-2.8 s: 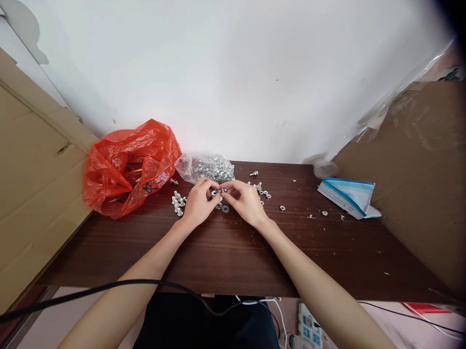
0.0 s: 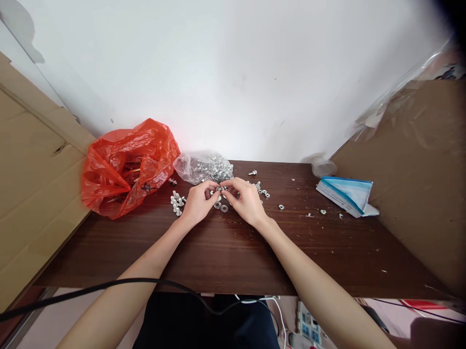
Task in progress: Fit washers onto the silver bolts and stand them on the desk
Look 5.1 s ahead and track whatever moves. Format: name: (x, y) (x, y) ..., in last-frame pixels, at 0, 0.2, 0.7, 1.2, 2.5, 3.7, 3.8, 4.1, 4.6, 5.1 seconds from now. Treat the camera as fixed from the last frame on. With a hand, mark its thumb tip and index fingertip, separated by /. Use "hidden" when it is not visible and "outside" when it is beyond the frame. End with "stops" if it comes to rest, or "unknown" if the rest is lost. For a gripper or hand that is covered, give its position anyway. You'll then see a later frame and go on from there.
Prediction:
silver bolt with washer: (217, 190) (217, 190) (217, 190) (217, 190) (216, 193) (215, 193) (214, 194) (216, 199) stops
left hand: (218, 192)/(221, 189) (219, 192)/(221, 189) (219, 193)/(220, 189) (218, 192)/(221, 187) (221, 196)/(222, 190) (220, 192)/(222, 191) (220, 192)/(222, 192) (223, 194)/(224, 198) stops
right hand: (224, 191)/(219, 187) (225, 191)/(219, 188) (225, 191)/(219, 188) (224, 191)/(218, 187) (223, 191)/(218, 188) (223, 189)/(220, 185) (223, 189)/(221, 186) (224, 187)/(230, 196) (225, 186)/(236, 201) (224, 186)/(230, 195)

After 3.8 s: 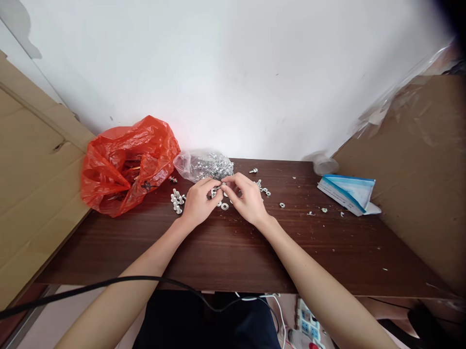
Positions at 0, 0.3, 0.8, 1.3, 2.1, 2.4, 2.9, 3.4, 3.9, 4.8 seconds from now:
left hand: (220, 190)/(223, 190) (223, 192)/(225, 196) (225, 196)/(226, 199) (224, 194)/(223, 199) (222, 191)/(222, 193) stops
right hand: (223, 187)/(221, 184) (224, 185)/(230, 194) (226, 184)/(236, 199) (224, 184)/(230, 193) (223, 187)/(231, 197) (222, 186)/(230, 195) (226, 183)/(234, 199) (224, 186)/(230, 194) (222, 188)/(228, 197) (222, 190)/(227, 192)

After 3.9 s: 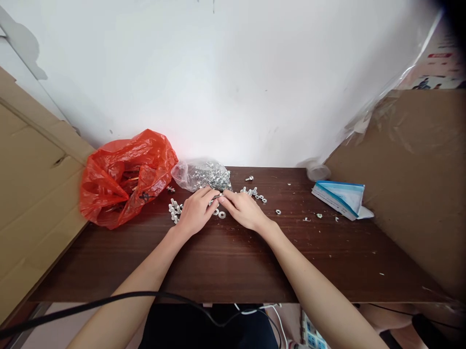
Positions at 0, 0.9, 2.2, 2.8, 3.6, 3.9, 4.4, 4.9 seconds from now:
right hand: (219, 197)/(225, 205) (219, 198)/(225, 201) (219, 199)/(226, 204) (219, 199)/(227, 209) (222, 195)/(222, 198) (221, 195)/(222, 201) (222, 194)/(228, 206) (222, 195)/(222, 196)

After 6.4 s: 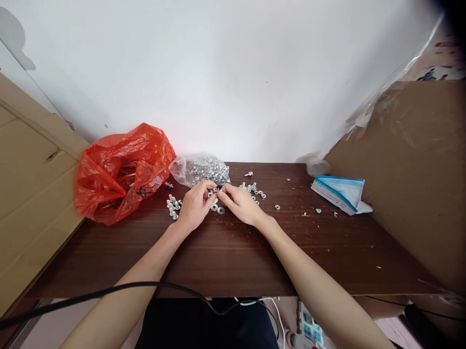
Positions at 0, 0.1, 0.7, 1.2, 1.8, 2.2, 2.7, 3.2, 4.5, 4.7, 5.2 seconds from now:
left hand: (215, 194)/(216, 188) (214, 195)/(217, 188) (216, 194)/(217, 186) (216, 198)/(224, 188) (216, 196)/(219, 194) stops

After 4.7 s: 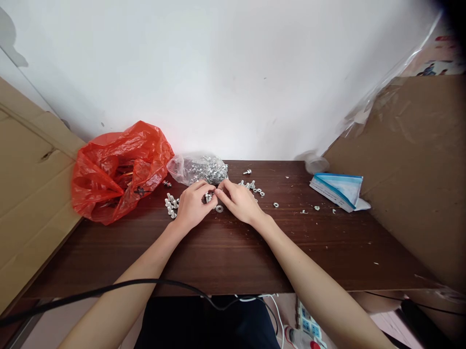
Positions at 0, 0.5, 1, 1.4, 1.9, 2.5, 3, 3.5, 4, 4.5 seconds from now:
right hand: (216, 190)/(220, 195) (217, 188)/(220, 192) (217, 190)/(224, 198) (217, 191)/(220, 194) (217, 191)/(225, 201) (229, 189)/(229, 207) (227, 181)/(221, 196) (233, 188)/(234, 184) (218, 187)/(217, 184) (217, 187)/(219, 196)

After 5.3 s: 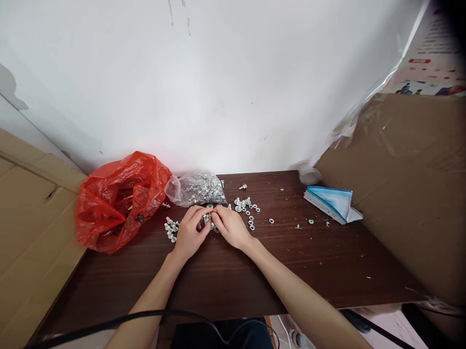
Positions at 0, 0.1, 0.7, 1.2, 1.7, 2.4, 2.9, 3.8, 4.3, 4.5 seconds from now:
left hand: (209, 219)/(214, 210) (208, 219)/(213, 210) (205, 220)/(210, 212) (203, 224)/(208, 216) (203, 226)/(209, 219) stops
right hand: (213, 213)/(213, 220) (212, 213)/(212, 219) (210, 220)/(207, 218) (210, 223)/(207, 222) (209, 225)/(207, 223) (212, 227)/(208, 223) stops

